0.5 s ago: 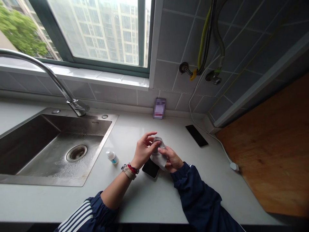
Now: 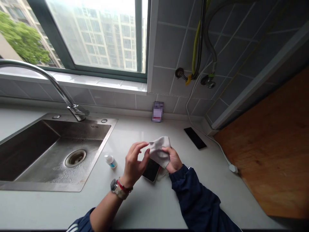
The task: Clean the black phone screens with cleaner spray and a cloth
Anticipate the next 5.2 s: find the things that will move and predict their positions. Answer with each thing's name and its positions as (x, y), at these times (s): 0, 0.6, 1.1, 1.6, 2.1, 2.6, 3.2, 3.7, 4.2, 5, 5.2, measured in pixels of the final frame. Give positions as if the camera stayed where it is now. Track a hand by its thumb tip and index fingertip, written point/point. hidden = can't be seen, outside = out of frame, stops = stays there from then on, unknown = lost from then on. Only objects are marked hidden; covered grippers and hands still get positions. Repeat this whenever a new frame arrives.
light grey cleaning cloth: (160, 150) (164, 149) (169, 151) (164, 160) (171, 157) (186, 152) (168, 148) (158, 148) (157, 151) (156, 152) (163, 148)
small spray bottle with blue label: (112, 162) (123, 153) (151, 153) (150, 159) (142, 153) (139, 148) (138, 149) (142, 150) (144, 152) (132, 143) (132, 143)
small clear bottle cap: (108, 157) (120, 145) (159, 150) (158, 158) (172, 142) hidden hidden hidden hidden hidden hidden
left hand: (147, 151)/(149, 145) (127, 155)/(127, 151) (154, 157)/(154, 151) (157, 161)/(150, 162) (147, 154)/(144, 152) (142, 147)/(143, 152) (143, 147)/(139, 133) (147, 151)/(149, 142) (148, 152)/(151, 143) (137, 144)/(135, 132) (136, 142)/(132, 132)
right hand: (162, 148)/(160, 144) (169, 145)/(164, 143) (166, 147)/(167, 148) (157, 154)/(163, 164) (169, 141)/(172, 154) (185, 140)/(190, 145) (173, 143)/(171, 141) (164, 144)/(160, 139) (161, 145)/(155, 142) (163, 146)/(158, 143) (169, 142)/(165, 139)

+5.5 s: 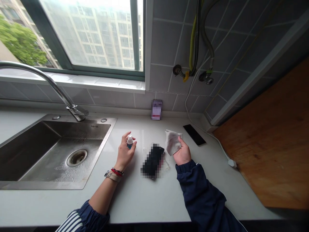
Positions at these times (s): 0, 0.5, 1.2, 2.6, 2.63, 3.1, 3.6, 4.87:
light grey cleaning cloth: (173, 142) (173, 142) (172, 143) (145, 149) (145, 149) (151, 143) (147, 150) (146, 153)
black smartphone: (153, 162) (153, 162) (154, 157) (145, 148) (145, 148) (149, 156) (147, 148) hidden
left hand: (136, 141)/(131, 132) (148, 153)/(148, 148) (159, 154)/(157, 152) (141, 143)/(154, 139) (141, 142)/(155, 140) (150, 143)/(158, 138) (144, 141)/(156, 139) unknown
right hand: (178, 137)/(176, 134) (177, 138)/(176, 136) (175, 138)/(174, 138) (136, 176)/(141, 149) (135, 178)/(140, 150) (146, 158)/(153, 138) (138, 175)/(141, 149) (141, 176)/(138, 158)

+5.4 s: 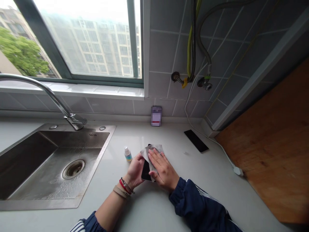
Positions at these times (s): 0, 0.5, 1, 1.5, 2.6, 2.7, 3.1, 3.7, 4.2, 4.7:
light grey cleaning cloth: (152, 157) (149, 159) (154, 154) (144, 159) (152, 151) (152, 150) (149, 159) (155, 151) (148, 158) (152, 154)
black smartphone: (148, 166) (149, 167) (150, 169) (149, 155) (148, 162) (149, 161) (149, 155) (153, 166) (149, 156) (150, 161)
right hand: (149, 174)/(148, 154) (142, 188)/(141, 163) (150, 171)/(150, 151) (141, 192)/(138, 169) (153, 164)/(151, 150) (153, 164)/(149, 153) (149, 176)/(142, 169) (149, 167)/(157, 147) (141, 186)/(143, 158) (145, 175)/(150, 151)

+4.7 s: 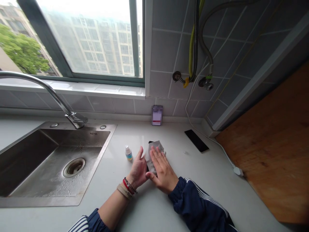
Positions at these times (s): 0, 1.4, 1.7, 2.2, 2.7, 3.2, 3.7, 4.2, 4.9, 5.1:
light grey cleaning cloth: (153, 153) (153, 151) (148, 159) (157, 152) (148, 159) (153, 156) (153, 158) (157, 154) (151, 160) (157, 150)
black smartphone: (151, 160) (151, 162) (145, 151) (152, 162) (149, 153) (150, 157) (152, 154) (152, 154) (153, 154) (152, 164)
left hand: (144, 148)/(158, 145) (142, 148)/(155, 143) (134, 147)/(148, 142) (150, 153)/(157, 146) (145, 147)/(156, 146) (147, 148)/(157, 147) (147, 148)/(158, 147) (149, 148)/(162, 147) (143, 146)/(159, 147) (149, 148)/(160, 147)
right hand: (146, 174)/(151, 150) (148, 169)/(152, 147) (144, 195)/(143, 163) (148, 171)/(153, 149) (143, 191)/(140, 170) (151, 176)/(151, 156) (146, 186)/(147, 160) (148, 174)/(151, 153) (146, 184)/(144, 163) (151, 168)/(156, 148)

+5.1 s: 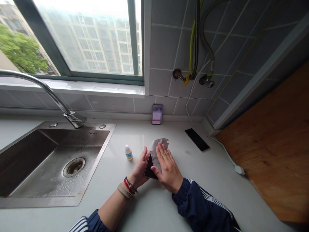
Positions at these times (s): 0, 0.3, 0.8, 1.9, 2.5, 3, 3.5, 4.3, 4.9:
light grey cleaning cloth: (157, 150) (154, 156) (160, 151) (149, 159) (151, 160) (159, 153) (149, 161) (157, 152) (146, 161)
black smartphone: (152, 164) (152, 155) (153, 165) (152, 153) (153, 153) (152, 167) (154, 155) (151, 167) (152, 156)
left hand: (149, 147)/(160, 146) (144, 146)/(157, 145) (148, 147)/(161, 146) (140, 144)/(156, 145) (139, 145)/(157, 146) (145, 146)/(162, 147) (140, 145)/(158, 147) (143, 146)/(161, 146) (140, 147)/(158, 151)
right hand: (151, 168)/(156, 147) (145, 184)/(146, 159) (153, 167)/(157, 147) (142, 192)/(141, 165) (143, 191)/(144, 161) (153, 168)/(158, 148) (145, 189)/(145, 160) (149, 173)/(153, 151) (142, 195)/(142, 164)

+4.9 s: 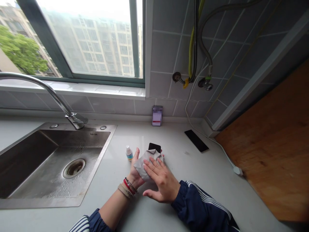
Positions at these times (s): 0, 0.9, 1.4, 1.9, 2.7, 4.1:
light grey cleaning cloth: (146, 162) (151, 159) (160, 155) (154, 157) (158, 153) (149, 162)
black smartphone: (153, 157) (153, 154) (154, 170) (153, 155) (151, 166) (152, 155)
left hand: (141, 148)/(159, 152) (141, 147)/(156, 148) (150, 150)/(163, 148) (147, 148)/(160, 148) (147, 148)/(161, 149) (142, 145)/(155, 146)
right hand: (143, 195)/(143, 164) (143, 186)/(142, 168) (154, 167)/(159, 148) (151, 174)/(148, 160) (152, 169)/(155, 150) (145, 193)/(142, 173)

